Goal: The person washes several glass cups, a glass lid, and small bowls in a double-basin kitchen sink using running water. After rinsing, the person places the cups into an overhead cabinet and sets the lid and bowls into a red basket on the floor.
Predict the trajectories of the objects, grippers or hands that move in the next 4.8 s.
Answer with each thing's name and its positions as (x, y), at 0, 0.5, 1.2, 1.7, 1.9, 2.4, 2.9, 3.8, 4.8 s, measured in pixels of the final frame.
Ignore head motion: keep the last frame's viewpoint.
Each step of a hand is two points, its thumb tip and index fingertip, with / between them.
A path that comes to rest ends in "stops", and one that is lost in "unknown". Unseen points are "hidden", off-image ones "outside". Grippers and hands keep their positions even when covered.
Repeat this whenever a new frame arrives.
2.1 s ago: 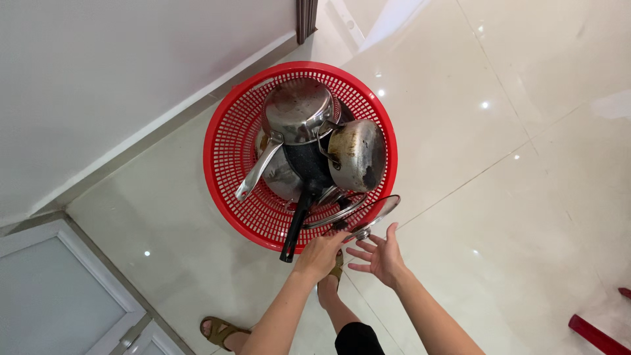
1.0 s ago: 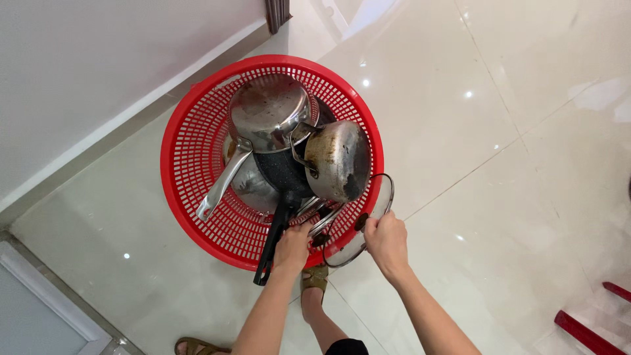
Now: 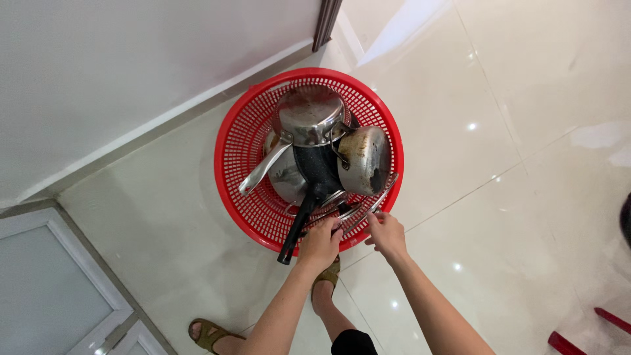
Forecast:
glass lid with steel rim: (367, 210) (302, 328) hidden hidden hidden hidden hidden hidden hidden
left hand: (341, 230)/(338, 221) (271, 310)/(270, 287) unknown
right hand: (368, 212)/(372, 216) (309, 241)/(310, 231) unknown

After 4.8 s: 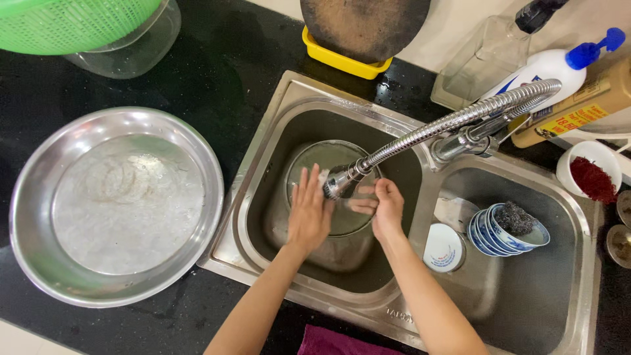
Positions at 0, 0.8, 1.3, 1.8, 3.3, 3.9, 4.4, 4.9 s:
glass lid with black knob: (333, 188) (337, 205) (353, 216) (345, 208) (332, 195) (337, 185) (320, 204) (327, 201)
left hand: (329, 202)/(322, 173) (296, 180)/(293, 194) (308, 193)/(322, 190) (310, 213)/(302, 186) (288, 183)/(303, 194) (360, 221)/(350, 192) (291, 188)/(285, 185) (318, 221)/(309, 219)
right hand: (384, 181)/(374, 184) (384, 195)/(374, 194) (402, 200)/(389, 204) (380, 213)/(398, 192) (352, 178)/(354, 145) (385, 172)/(380, 170) (360, 187)/(354, 191) (350, 186)/(327, 206)

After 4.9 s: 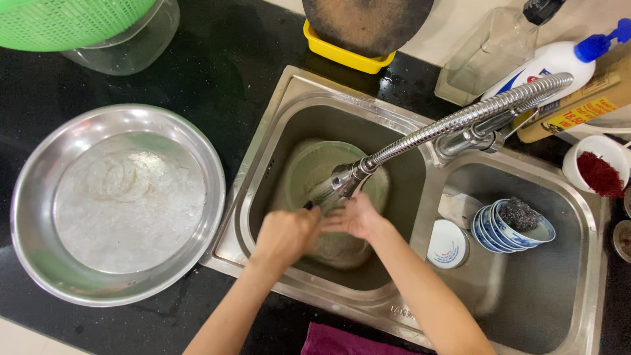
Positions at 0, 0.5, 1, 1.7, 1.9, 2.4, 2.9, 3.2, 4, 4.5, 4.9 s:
glass lid with black knob: (330, 199) (341, 191) (336, 208) (278, 205) (289, 279) (410, 315) (496, 309) (529, 318) outside outside outside
left hand: (321, 220)/(312, 218) (310, 209)/(293, 188) (294, 224)/(297, 218) (218, 252)/(218, 234) (191, 328)/(230, 303) (411, 348)/outside (452, 352)/(539, 325) (441, 312)/(447, 209) outside outside outside
right hand: (352, 184)/(329, 204) (384, 174)/(374, 171) (411, 178)/(416, 172) (537, 148)/(530, 148) (493, 206)/(490, 194) (432, 325)/(431, 305) (507, 346)/(512, 334) (549, 352)/(551, 336) outside outside outside

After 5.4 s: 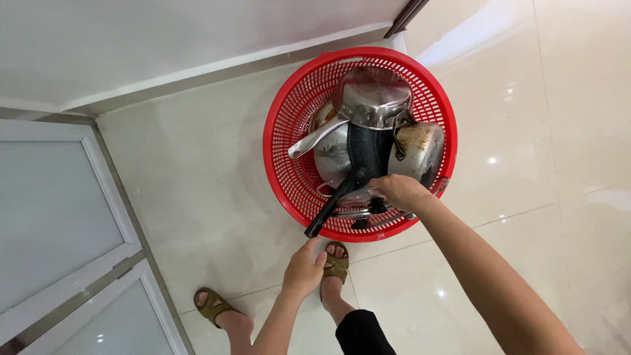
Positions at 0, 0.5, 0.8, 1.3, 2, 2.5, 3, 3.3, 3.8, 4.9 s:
glass lid with black knob: (367, 195) (366, 190) (358, 193) (337, 193) hidden hidden hidden hidden hidden hidden
left hand: (324, 253)/(317, 239) (330, 238)/(325, 225) (322, 231)/(317, 214) (310, 238)/(303, 225) outside unknown
right hand: (379, 193)/(374, 188) (377, 184)/(372, 171) (366, 183)/(360, 173) (341, 172)/(337, 152) outside unknown

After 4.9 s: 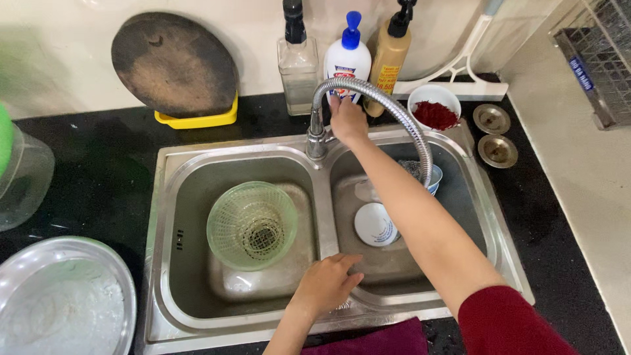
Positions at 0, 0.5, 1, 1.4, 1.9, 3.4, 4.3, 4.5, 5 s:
steel wool scrubber: (411, 171) (411, 171) (411, 171) (411, 169) (441, 189) (372, 238) hidden hidden (377, 215)
blue-rimmed small bowl: (419, 176) (419, 176) (419, 176) (419, 176) (419, 176) (419, 176) (417, 163) (425, 194) (394, 220)
small white bowl: (376, 224) (376, 224) (376, 224) (376, 224) (376, 224) (368, 229) (355, 239) stops
left hand: (360, 277)/(357, 259) (360, 269)/(358, 253) (361, 262)/(358, 257) (361, 262)/(358, 257) (360, 262)/(358, 256) (357, 265)/(354, 258) (374, 241)/(373, 240) (375, 230)/(374, 225) (375, 207)/(371, 214)
right hand: (334, 99)/(342, 109) (343, 98)/(358, 93) (399, 205)/(401, 201) (402, 171)/(415, 158) (456, 185)/(455, 188) (360, 225)/(373, 207) (430, 173)/(441, 169) (444, 201)/(451, 189) (401, 229)/(415, 197)

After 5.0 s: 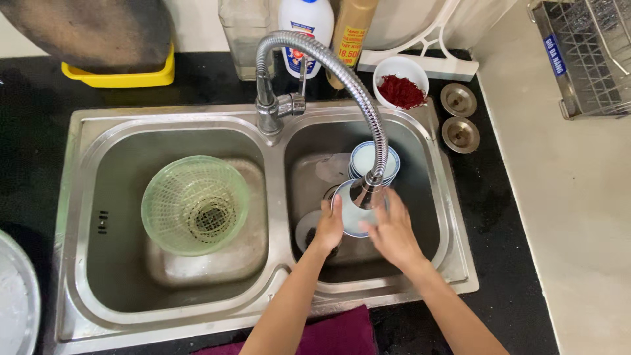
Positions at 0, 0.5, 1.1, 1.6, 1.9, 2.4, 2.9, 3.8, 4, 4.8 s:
blue-rimmed small bowl: (357, 208) (354, 202) (356, 212) (340, 206) (342, 206) (349, 217) (345, 208) (340, 208) (354, 212) (359, 218)
left hand: (338, 194)/(334, 200) (335, 191)/(339, 188) (340, 216)/(340, 209) (334, 205)/(331, 211) (331, 215)/(319, 204) (337, 210)/(329, 216) (332, 214)/(328, 207) (329, 216)/(326, 217) (343, 226)/(334, 207) (369, 230)/(364, 196)
right hand: (363, 220)/(380, 186) (372, 230)/(358, 214) (365, 237)/(369, 213) (371, 186)/(343, 192) (370, 198)/(355, 200) (371, 189)/(354, 198) (369, 190)/(349, 194) (364, 202)/(354, 204) (374, 205)/(370, 213) (370, 155)/(361, 147)

